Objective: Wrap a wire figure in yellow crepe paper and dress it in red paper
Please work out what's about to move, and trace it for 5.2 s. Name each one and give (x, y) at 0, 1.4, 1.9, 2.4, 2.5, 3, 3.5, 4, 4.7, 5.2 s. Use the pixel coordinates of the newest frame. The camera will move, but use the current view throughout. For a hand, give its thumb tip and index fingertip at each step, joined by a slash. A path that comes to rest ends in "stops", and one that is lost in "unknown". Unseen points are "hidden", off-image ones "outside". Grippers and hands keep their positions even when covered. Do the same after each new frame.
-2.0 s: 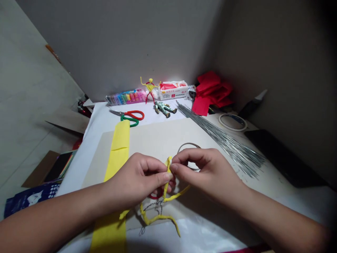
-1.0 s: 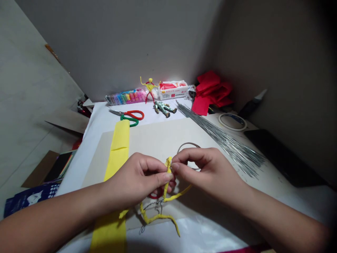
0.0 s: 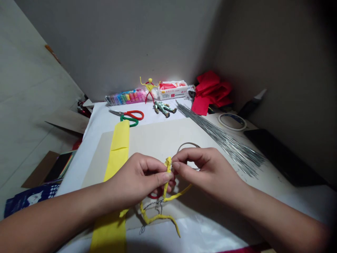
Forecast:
wire figure wrapped in yellow paper: (160, 201) (162, 206) (161, 216) (161, 216) (161, 217) (159, 228) (161, 204) (164, 213) (161, 224) (154, 210)
left hand: (174, 176)/(174, 189) (177, 177)/(178, 188) (178, 183)/(179, 195) (176, 183)/(177, 195) (176, 182)/(179, 194) (180, 200)/(181, 213) (178, 187)/(176, 193) (181, 192)/(179, 201) (177, 188)/(176, 197) (170, 173)/(167, 187)
right hand: (176, 166)/(172, 173) (180, 156)/(183, 166) (178, 167)/(165, 154) (183, 162)/(169, 155) (184, 167)/(169, 156) (179, 188)/(173, 186) (174, 169)/(173, 172) (173, 156)/(166, 156) (180, 171)/(170, 173) (179, 161)/(167, 161)

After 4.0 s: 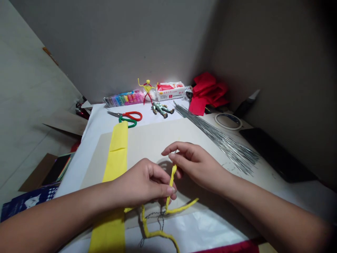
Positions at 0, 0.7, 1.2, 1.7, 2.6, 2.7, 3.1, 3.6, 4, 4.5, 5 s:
wire figure wrapped in yellow paper: (163, 211) (159, 220) (152, 207) (146, 217) (143, 192) (144, 192) (142, 194) (130, 179) (128, 194) (123, 202) (124, 200)
thin white tape roll: hidden hidden hidden (185, 154) (172, 154) (174, 155) (173, 161) (177, 173) (167, 177) (165, 169) (163, 171)
left hand: (179, 190)/(177, 199) (174, 186)/(173, 195) (167, 171)/(164, 185) (166, 184)/(166, 197) (164, 164)/(165, 172) (165, 166)/(164, 175) (168, 172)/(165, 179) (159, 157)/(162, 162) (169, 175)/(171, 184) (171, 177)/(166, 187) (173, 171)/(168, 188)
right hand: (171, 156)/(164, 155) (177, 169)/(167, 172) (177, 161)/(165, 161) (185, 164)/(187, 167) (171, 173)/(171, 176) (170, 176)/(172, 180) (186, 150)/(177, 142) (183, 153)/(174, 153) (179, 160)/(168, 159) (179, 163)/(167, 156) (177, 165)/(171, 163)

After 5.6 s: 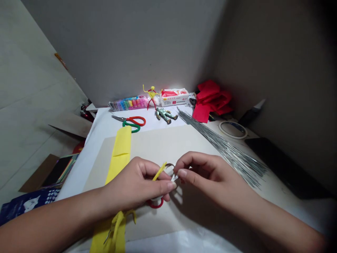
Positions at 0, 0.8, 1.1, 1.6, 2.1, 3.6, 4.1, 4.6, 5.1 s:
wire figure wrapped in yellow paper: (125, 214) (124, 214) (126, 210) (123, 212) (138, 206) (161, 210) (159, 209) (161, 207) (163, 209)
thin white tape roll: (166, 181) (163, 184) (160, 191) (170, 200) (196, 178) (198, 167) stops
left hand: (178, 190)/(172, 196) (175, 179)/(168, 193) (170, 182)/(162, 196) (171, 183)/(166, 198) (172, 166)/(179, 187) (175, 184)/(172, 197) (168, 184)/(168, 189) (169, 182)/(171, 190) (171, 184)/(171, 192)
right hand: (180, 172)/(177, 176) (183, 177)/(179, 182) (179, 184)/(175, 188) (202, 187)/(201, 189) (192, 157)/(186, 149) (184, 163)/(180, 155) (169, 200)/(151, 187) (175, 182)/(159, 177) (180, 186)/(166, 181)

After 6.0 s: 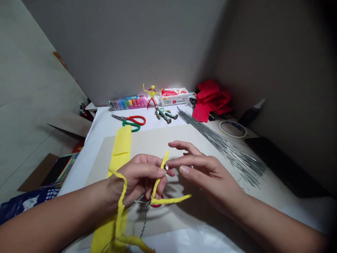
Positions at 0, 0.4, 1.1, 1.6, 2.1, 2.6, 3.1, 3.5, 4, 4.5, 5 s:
wire figure wrapped in yellow paper: (148, 202) (144, 200) (148, 200) (151, 200) (159, 204) (161, 210) (149, 231) (153, 222) (161, 210) (156, 215) (153, 211)
left hand: (165, 172)/(174, 175) (167, 169)/(170, 175) (171, 175)/(163, 185) (172, 174)/(166, 186) (174, 175)/(176, 187) (175, 176)/(181, 185) (180, 200)/(195, 223) (175, 190)/(190, 204) (182, 196)/(176, 196) (177, 197)/(170, 203) (177, 190)/(172, 200)
right hand: (178, 169)/(168, 166) (182, 170)/(168, 165) (176, 173)/(176, 174) (177, 172)/(177, 173) (185, 164)/(185, 167) (185, 169)/(177, 162) (186, 174)/(178, 163) (183, 183)/(176, 173) (181, 176)/(174, 163) (177, 178)/(169, 162) (177, 177)/(172, 157)

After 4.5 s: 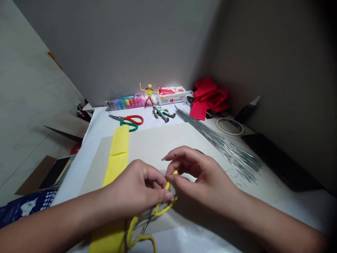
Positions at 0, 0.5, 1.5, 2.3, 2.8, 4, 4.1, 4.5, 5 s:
wire figure wrapped in yellow paper: (153, 214) (150, 210) (151, 202) (151, 203) (153, 201) (154, 199) (154, 199) (151, 204) (148, 205)
left hand: (174, 195)/(167, 202) (174, 188)/(169, 198) (171, 177)/(171, 191) (170, 175)/(171, 191) (171, 172)/(173, 190) (172, 173)/(172, 189) (172, 173)/(172, 189) (172, 178)/(174, 186) (173, 181)/(174, 191)
right hand: (173, 177)/(166, 161) (173, 176)/(168, 156) (173, 166)/(172, 167) (173, 166)/(171, 168) (174, 165)/(172, 168) (173, 166)/(174, 169) (172, 165)/(174, 168) (176, 157)/(177, 150) (174, 168)/(175, 161)

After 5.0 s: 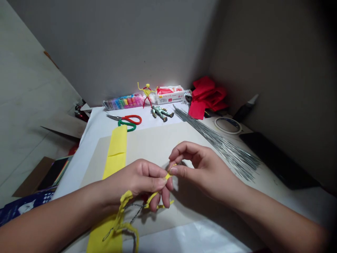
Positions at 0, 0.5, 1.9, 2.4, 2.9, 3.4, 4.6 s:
left hand: (171, 180)/(172, 191) (171, 183)/(170, 191) (172, 180)/(168, 193) (172, 180)/(170, 194) (174, 187)/(171, 196) (172, 181)/(170, 194) (172, 177)/(168, 194)
right hand: (171, 168)/(172, 160) (170, 169)/(176, 164) (169, 171)/(168, 174) (170, 171)/(169, 174) (173, 173)/(172, 176) stops

